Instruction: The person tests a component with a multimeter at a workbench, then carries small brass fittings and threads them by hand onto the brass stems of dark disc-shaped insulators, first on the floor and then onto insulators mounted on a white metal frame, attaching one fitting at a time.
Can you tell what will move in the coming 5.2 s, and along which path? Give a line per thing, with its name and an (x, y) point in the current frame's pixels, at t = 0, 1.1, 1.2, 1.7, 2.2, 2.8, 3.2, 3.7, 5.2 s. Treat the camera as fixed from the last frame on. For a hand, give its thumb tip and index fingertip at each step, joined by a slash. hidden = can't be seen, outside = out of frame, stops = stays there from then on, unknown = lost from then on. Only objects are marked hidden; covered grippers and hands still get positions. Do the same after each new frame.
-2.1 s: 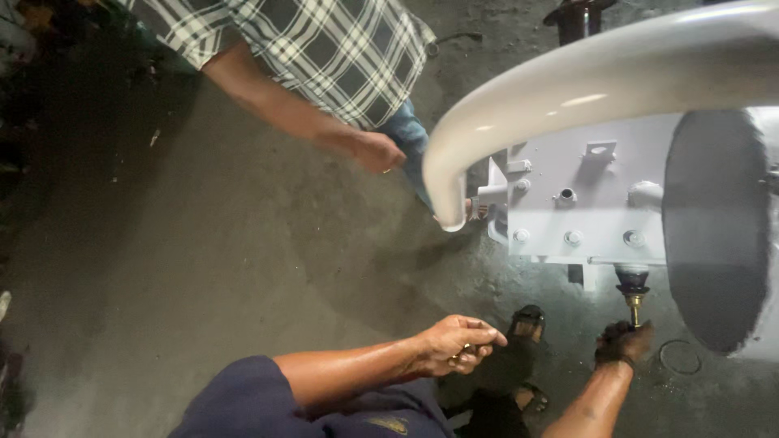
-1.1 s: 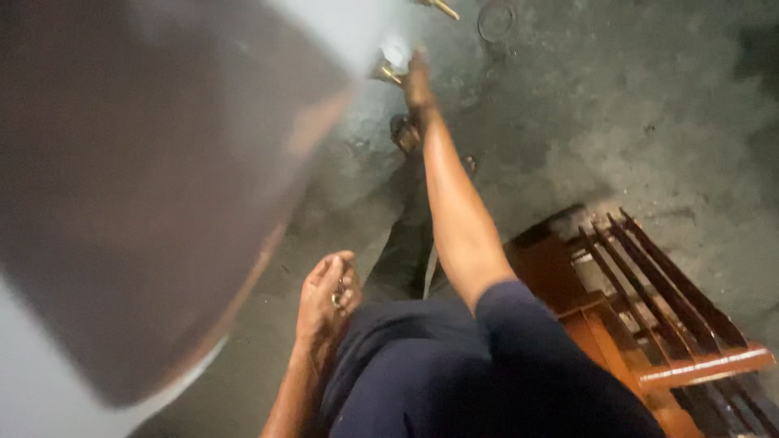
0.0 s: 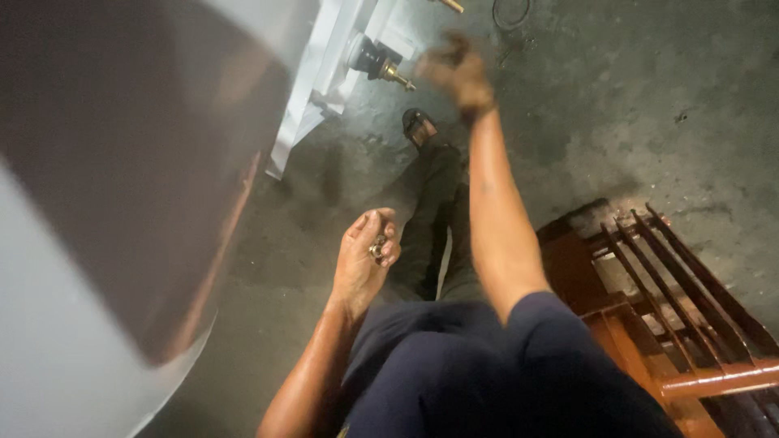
handful of brass nuts: (377, 248) (392, 190) (392, 186) (421, 185) (403, 196) (383, 208) (388, 209) (391, 213) (389, 205)
brass nut: hidden hidden hidden hidden (417, 169) (419, 105) (423, 106) (415, 107) (394, 94)
left hand: (374, 212)/(391, 214) (361, 172)/(401, 158) (361, 166)/(403, 152) (398, 152)/(440, 149) (421, 158)/(424, 155) (391, 176)/(403, 180) (396, 179)/(406, 184) (401, 183)/(410, 186) (375, 179)/(404, 181)
right hand: (423, 69)/(449, 49) (432, 50)/(458, 23) (452, 34)/(470, 29) (435, 175)/(433, 160) (429, 157)/(434, 143) (414, 112)/(425, 101) (417, 109)/(422, 98) (424, 96)/(414, 104) (423, 71)/(449, 55)

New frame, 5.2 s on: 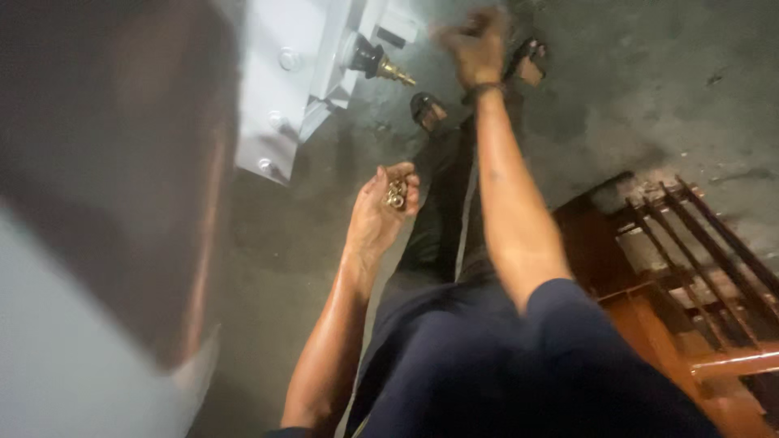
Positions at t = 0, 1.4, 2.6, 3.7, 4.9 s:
handful of brass nuts: (397, 193) (413, 138) (408, 164) (406, 161) (400, 122)
brass nut: hidden (450, 76) (432, 14) (426, 15) (402, 2)
left hand: (379, 167)/(410, 166) (407, 109)/(428, 106) (400, 136)/(420, 137) (401, 133)/(420, 135) (355, 96)/(414, 81)
right hand: (426, 43)/(454, 21) (445, 85)/(457, 67) (435, 20)/(437, 31) (418, 42)/(422, 21) unknown

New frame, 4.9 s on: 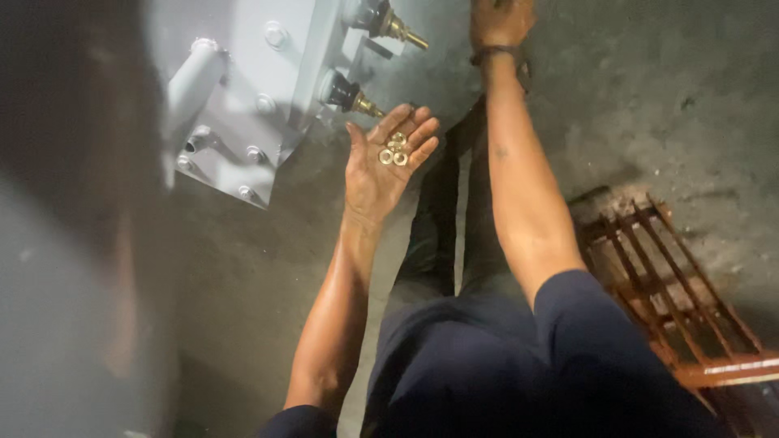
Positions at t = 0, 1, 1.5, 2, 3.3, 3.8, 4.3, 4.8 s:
handful of brass nuts: (394, 151) hidden hidden hidden hidden (381, 58) (372, 9) outside
brass nut: hidden (418, 113) (409, 58) outside outside outside outside outside
left hand: (347, 125)/(408, 108) (419, 107)/(425, 112) (389, 124)/(404, 132) (390, 85)/(407, 96) (405, 53)/(421, 62) (333, 15)/(401, 13) outside outside

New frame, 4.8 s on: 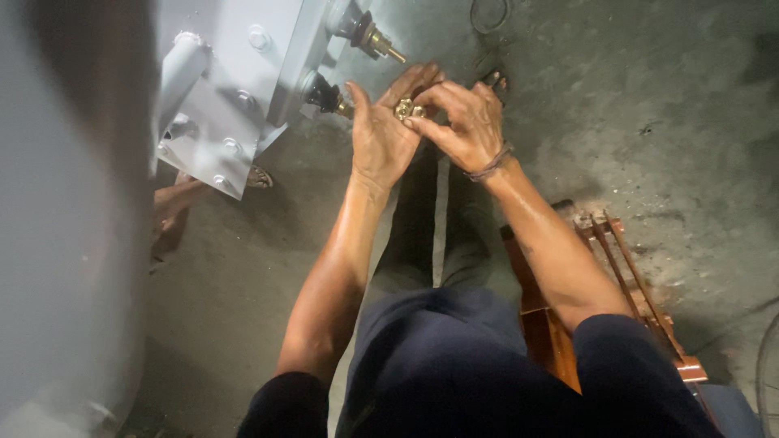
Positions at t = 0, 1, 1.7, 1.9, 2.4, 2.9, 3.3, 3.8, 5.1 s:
handful of brass nuts: (408, 111) (392, 126) (392, 127) (393, 131) hidden hidden hidden hidden hidden
left hand: (345, 84)/(421, 67) (357, 105)/(401, 101) (363, 100)/(405, 100) (367, 104)/(406, 105) outside outside outside outside outside
right hand: (408, 125)/(420, 107) outside (401, 48)/(412, 8) (398, 45)/(417, 17) outside (517, 113)/(512, 134) (503, 110)/(506, 125) (521, 137)/(522, 150) (521, 142)/(524, 155)

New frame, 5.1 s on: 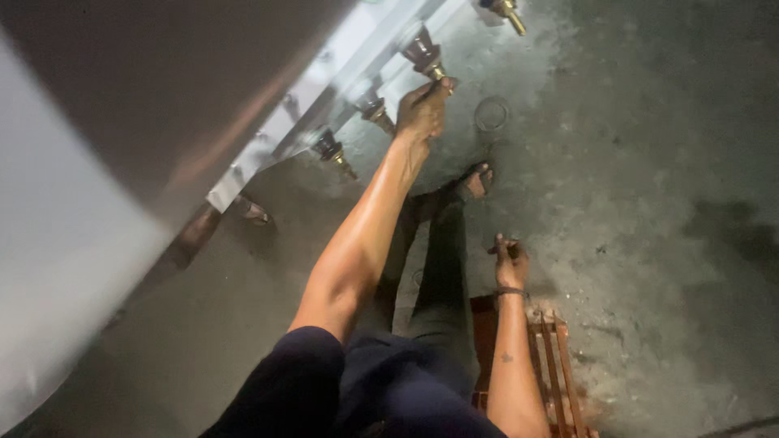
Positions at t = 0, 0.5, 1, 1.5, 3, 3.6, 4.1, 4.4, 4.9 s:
brass nut: (442, 80) hidden hidden hidden hidden (486, 60) stops
brass nut: hidden hidden hidden hidden hidden (502, 129) (503, 78) (503, 74) (494, 78)
left hand: (462, 63)/(468, 73) (421, 18)/(436, 33) (390, 42)/(404, 47) (408, 79)/(411, 77) (444, 114)/(457, 103) (484, 112)/(494, 130) (464, 96)/(479, 104) (457, 108)/(471, 116) (478, 78)/(479, 83)
right hand: (499, 229)/(499, 240) (497, 224)/(502, 240) (494, 221)/(508, 241) (508, 235)/(512, 239) (477, 155)/(490, 148) (495, 136)/(510, 124) (492, 67)/(509, 56) (498, 60)/(504, 56) (499, 39)/(478, 75)

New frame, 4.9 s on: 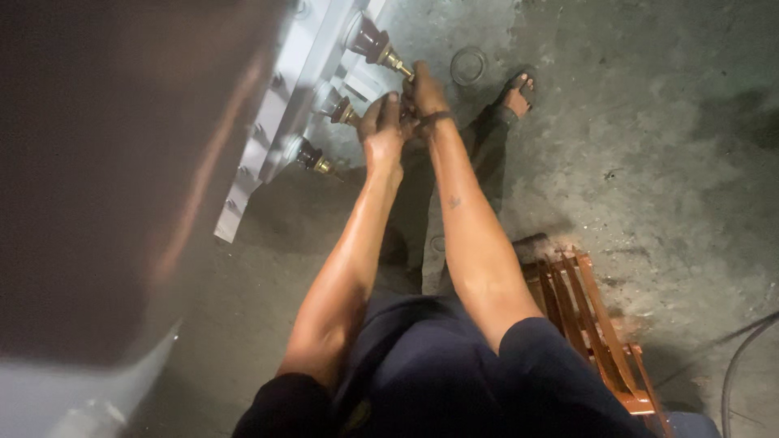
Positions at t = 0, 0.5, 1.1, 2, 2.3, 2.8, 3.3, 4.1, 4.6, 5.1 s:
brass nut: (410, 77) (407, 68) (408, 71) (404, 69) (400, 62) stops
brass nut: hidden hidden hidden hidden hidden (461, 42) (464, 2) outside (456, 0) (465, 0)
left hand: (397, 78)/(403, 79) (411, 47)/(416, 63) (420, 70)/(418, 79) (371, 81)/(403, 91) (403, 103)/(442, 101) (446, 25)/(459, 23) outside outside outside outside
right hand: (409, 29)/(398, 72) (461, 39)/(450, 75) (499, 98)/(501, 119) (459, 106)/(472, 106) (440, 141)/(443, 117) (467, 40)/(470, 29) outside outside outside outside

